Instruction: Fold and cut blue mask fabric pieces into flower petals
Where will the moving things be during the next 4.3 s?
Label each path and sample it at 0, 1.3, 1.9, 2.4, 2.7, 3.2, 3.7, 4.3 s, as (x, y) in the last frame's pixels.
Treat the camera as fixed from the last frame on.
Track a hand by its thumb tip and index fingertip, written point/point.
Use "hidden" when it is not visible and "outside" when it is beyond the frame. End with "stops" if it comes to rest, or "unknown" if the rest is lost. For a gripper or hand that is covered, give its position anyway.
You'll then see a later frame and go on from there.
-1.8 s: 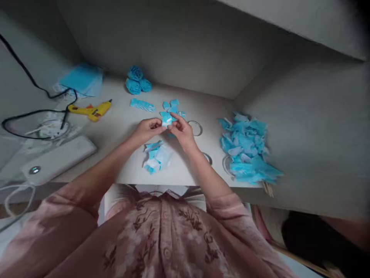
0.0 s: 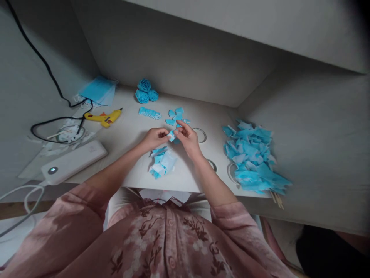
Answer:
small folded blue fabric petal: (172, 135) (169, 135) (173, 131) (196, 120) (186, 122) (180, 128) stops
white-handled scissors: (211, 164) (211, 164) (211, 164) (211, 164) (211, 164) (211, 164) (195, 153) (203, 149)
left hand: (172, 137)/(166, 139) (172, 135)/(168, 135) (173, 135)/(168, 134) (160, 114)/(162, 125) (156, 111)/(160, 123) (159, 113)/(162, 125) (160, 117)/(163, 127) (164, 127)/(165, 128)
right hand: (174, 130)/(175, 121) (174, 129)/(173, 120) (182, 123)/(178, 118) (196, 121)/(200, 114) (187, 124)/(187, 115) (201, 153)/(196, 144) (200, 160)/(194, 153) (187, 159)/(183, 156)

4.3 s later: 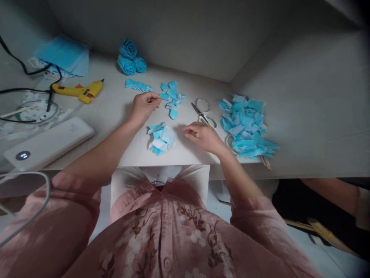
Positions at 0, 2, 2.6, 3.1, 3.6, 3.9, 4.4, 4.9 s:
blue and white mask fabric piece: hidden hidden (159, 129) (163, 103) (168, 101) (169, 103) (170, 101) (163, 98)
left hand: (160, 101)/(162, 101) (159, 100)/(162, 108) (168, 98)/(168, 106) (171, 105)/(165, 90) (168, 102)/(163, 102) (169, 104)/(164, 104) (168, 94)/(164, 103) (170, 107)/(165, 111)
right hand: (187, 134)/(182, 132) (127, 75)/(127, 69) (166, 126)/(164, 124) (171, 102)/(172, 104) (181, 89)/(175, 102) (178, 97)/(175, 103) (177, 100)/(177, 105) (180, 95)/(173, 96)

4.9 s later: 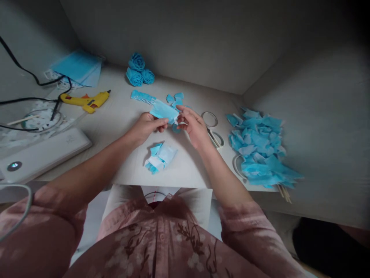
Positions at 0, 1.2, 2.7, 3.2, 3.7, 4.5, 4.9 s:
blue and white mask fabric piece: (164, 112) (169, 115) (174, 111) (172, 111) (171, 113) (164, 111) (172, 116)
left hand: (170, 121)/(165, 125) (165, 114)/(164, 111) unknown
right hand: (181, 110)/(176, 109) (175, 119)/(175, 121) (182, 110)/(183, 114) (180, 111)/(181, 115) (179, 113)/(180, 117) (181, 109)/(177, 106) (176, 115)/(178, 118)

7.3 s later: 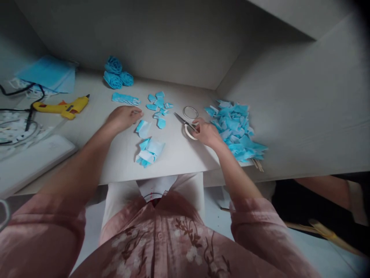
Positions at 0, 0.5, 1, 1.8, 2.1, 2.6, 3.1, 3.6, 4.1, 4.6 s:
white-handled scissors: (187, 125) (201, 104) (187, 111) (180, 72) (168, 94) (161, 113) (163, 113) (166, 110) (167, 108) (165, 112)
thin white tape roll: (190, 112) (190, 112) (190, 112) (156, 98) (148, 95) (145, 98) (156, 104) stops
left hand: (143, 114)/(143, 115) (136, 102)/(140, 105) (138, 103)/(144, 103) (152, 104)/(150, 106) (146, 98)/(144, 104) (134, 85)/(144, 101) (150, 101)/(152, 110) (155, 107)/(157, 114) (154, 110)/(158, 110) (154, 107)/(151, 117)
right hand: (193, 131)/(193, 123) (191, 112)/(197, 98) (191, 116)/(189, 109) (173, 88)/(171, 78) (172, 98)/(161, 100) (167, 118)/(157, 128) (166, 115)/(155, 126) (173, 111)/(160, 125) (173, 109)/(160, 124) (168, 116)/(156, 126)

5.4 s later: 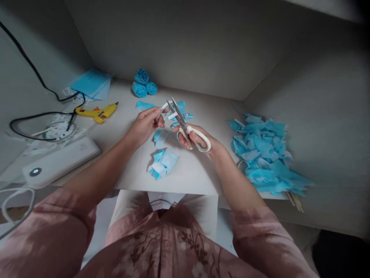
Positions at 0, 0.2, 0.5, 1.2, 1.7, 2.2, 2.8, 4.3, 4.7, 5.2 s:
white-handled scissors: (184, 127) (181, 130) (180, 132) (183, 130) (186, 129) (182, 131) (180, 135) (191, 118) (184, 131) (181, 134)
thin white tape roll: (165, 110) (162, 110) (163, 112) (169, 122) (171, 116) (173, 115) (171, 118) (164, 112) (164, 111) (168, 114)
left hand: (164, 107)/(166, 114) (155, 97)/(164, 113) (153, 95)/(164, 117) (169, 117)/(170, 132) (166, 119)/(167, 126) (170, 118)/(167, 123) (167, 107)/(165, 125) (165, 119)/(169, 112) (162, 105)/(167, 112) (164, 109)/(169, 117)
right hand: (190, 132)/(173, 134) (185, 134)/(172, 139) (184, 135)/(172, 143) (191, 127)/(176, 141) (191, 123)/(179, 138) (185, 130)/(173, 139) (178, 142)/(172, 143) (200, 124)/(180, 124) (191, 132)/(175, 142) (188, 135)/(175, 147)

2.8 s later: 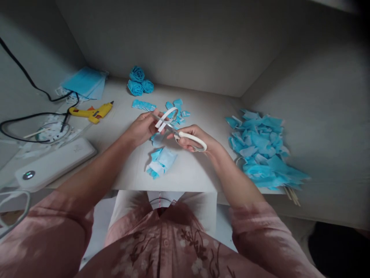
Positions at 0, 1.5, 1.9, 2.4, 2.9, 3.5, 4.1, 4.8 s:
white-handled scissors: (177, 133) (188, 116) (181, 129) (178, 132) (181, 130) (180, 125) (180, 124) (181, 121)
thin white tape roll: (168, 117) (161, 110) (161, 109) (165, 112) (152, 98) (146, 100) (150, 99) (151, 102)
left hand: (163, 105)/(162, 124) (162, 118)/(166, 110) (158, 103)/(163, 110) (161, 107)/(166, 115) (141, 90)/(156, 101) (147, 98)/(154, 90) (148, 100)/(153, 94) (148, 105)/(154, 94)
right hand: (175, 141)/(169, 141) (197, 121)/(177, 122) (188, 130)/(173, 141) (185, 133)/(173, 146) (185, 130)/(172, 139) (181, 124)/(173, 133) (180, 123)/(173, 131) (180, 117)/(172, 128)

